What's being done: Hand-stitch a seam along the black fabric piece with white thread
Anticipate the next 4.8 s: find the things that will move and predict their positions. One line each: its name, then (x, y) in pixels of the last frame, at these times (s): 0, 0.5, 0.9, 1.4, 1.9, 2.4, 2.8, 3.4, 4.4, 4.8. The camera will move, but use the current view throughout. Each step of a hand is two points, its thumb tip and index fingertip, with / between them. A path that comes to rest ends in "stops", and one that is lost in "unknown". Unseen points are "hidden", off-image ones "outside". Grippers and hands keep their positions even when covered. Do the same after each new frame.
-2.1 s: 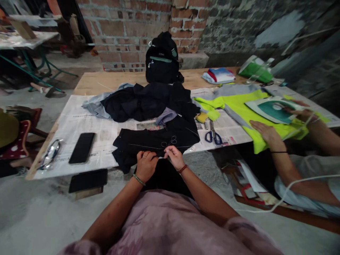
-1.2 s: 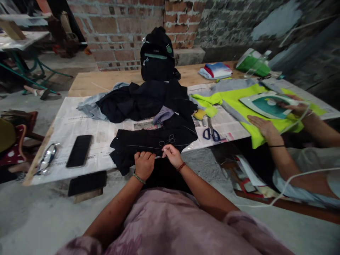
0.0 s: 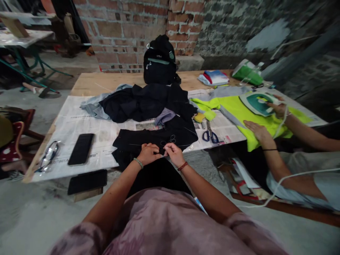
needle with white thread: (163, 154) (162, 149) (159, 149) (160, 148) (161, 147) (159, 150) (159, 150) (160, 149) (163, 151) (161, 152)
left hand: (161, 154)/(158, 156) (159, 150)/(158, 149) (158, 150)/(158, 150) (159, 149)/(159, 149) (159, 148)/(158, 151) (158, 150)/(158, 152) (159, 149)/(158, 151) (159, 149)/(159, 151) (158, 150)/(157, 149) (156, 145)/(155, 142)

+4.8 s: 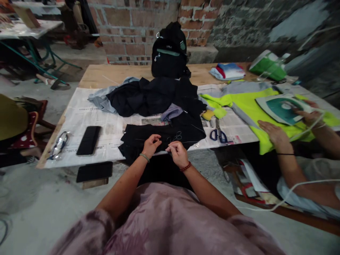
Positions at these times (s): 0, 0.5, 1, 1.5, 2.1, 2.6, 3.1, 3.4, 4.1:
left hand: (161, 141)/(160, 138) (163, 146)/(164, 143) (164, 145)/(165, 146) (164, 144)/(164, 146) (164, 144)/(164, 147) (163, 144)/(164, 146) (163, 142)/(164, 144) (163, 142)/(164, 143) (164, 145)/(165, 147)
right hand: (172, 146)/(170, 147) (170, 153)/(167, 153) (171, 146)/(170, 146) (168, 144)/(167, 145) (168, 145)/(167, 147) (168, 144)/(166, 146) (169, 141)/(168, 143) stops

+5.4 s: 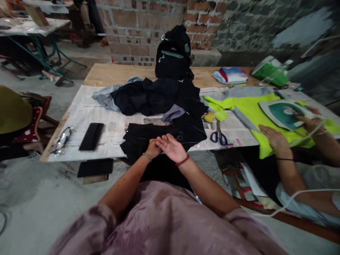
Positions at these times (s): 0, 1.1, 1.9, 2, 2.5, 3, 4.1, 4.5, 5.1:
needle with white thread: (161, 142) (230, 58) (185, 134) (185, 134) (186, 134) (187, 137) (166, 152) stops
right hand: (169, 136)/(168, 135) (242, 52)/(236, 52) (186, 136)/(186, 133) (187, 136)/(186, 133) (188, 135)/(187, 133) (193, 133)/(190, 133) (168, 152)/(165, 153) (168, 152)/(165, 153) (166, 150)/(165, 153)

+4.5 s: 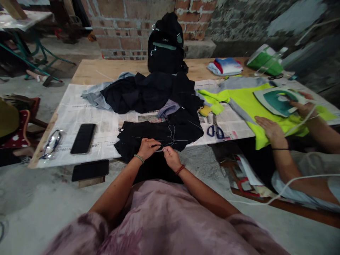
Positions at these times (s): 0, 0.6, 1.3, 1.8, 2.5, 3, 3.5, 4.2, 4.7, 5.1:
needle with white thread: (162, 150) (161, 149) (161, 148) (161, 148) (161, 148) (162, 146) (162, 148) (160, 146) (162, 138) (161, 142)
right hand: (164, 150)/(162, 151) (162, 148)/(161, 151) (164, 147)/(161, 150) (162, 147)/(160, 150) (163, 148)/(161, 151) (163, 146)/(161, 148) (163, 149)/(162, 153) (163, 146)/(161, 150) (164, 136)/(164, 140) (162, 142)/(161, 143)

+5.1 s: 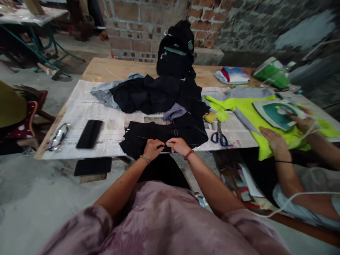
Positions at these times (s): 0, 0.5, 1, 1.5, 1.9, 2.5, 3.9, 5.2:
needle with white thread: (166, 144) (166, 142) (167, 142) (166, 143) (166, 143) (167, 142) (168, 139) (172, 130)
right hand: (167, 144)/(166, 145) (167, 141)/(166, 142) (168, 140)/(169, 141) (167, 140)/(167, 142) (167, 145)/(167, 144) (168, 142)/(168, 142) (168, 138)/(170, 139) (174, 128)/(173, 129)

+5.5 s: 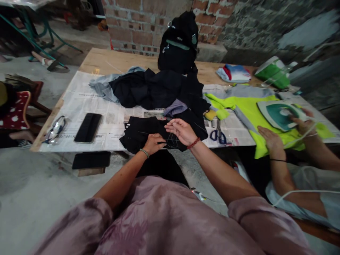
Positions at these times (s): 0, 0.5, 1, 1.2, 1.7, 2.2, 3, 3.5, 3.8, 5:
needle with white thread: (166, 125) (193, 94) (222, 61) (199, 87) (190, 133) (190, 132) (183, 143) (183, 145) stops
left hand: (166, 144)/(166, 143) (166, 144)/(166, 143) (166, 144)/(166, 142) (165, 143)/(165, 142) (163, 144)/(165, 144) (164, 146)/(167, 142) (167, 143)/(167, 143) (157, 150)/(163, 147) (137, 155)/(144, 151) (156, 156)/(158, 156)
right hand: (173, 123)/(170, 122) (197, 95)/(191, 95) (225, 62)/(221, 61) (202, 90)/(198, 89) (193, 132)/(190, 131) (193, 132)/(190, 131) (184, 146)/(182, 147) stops

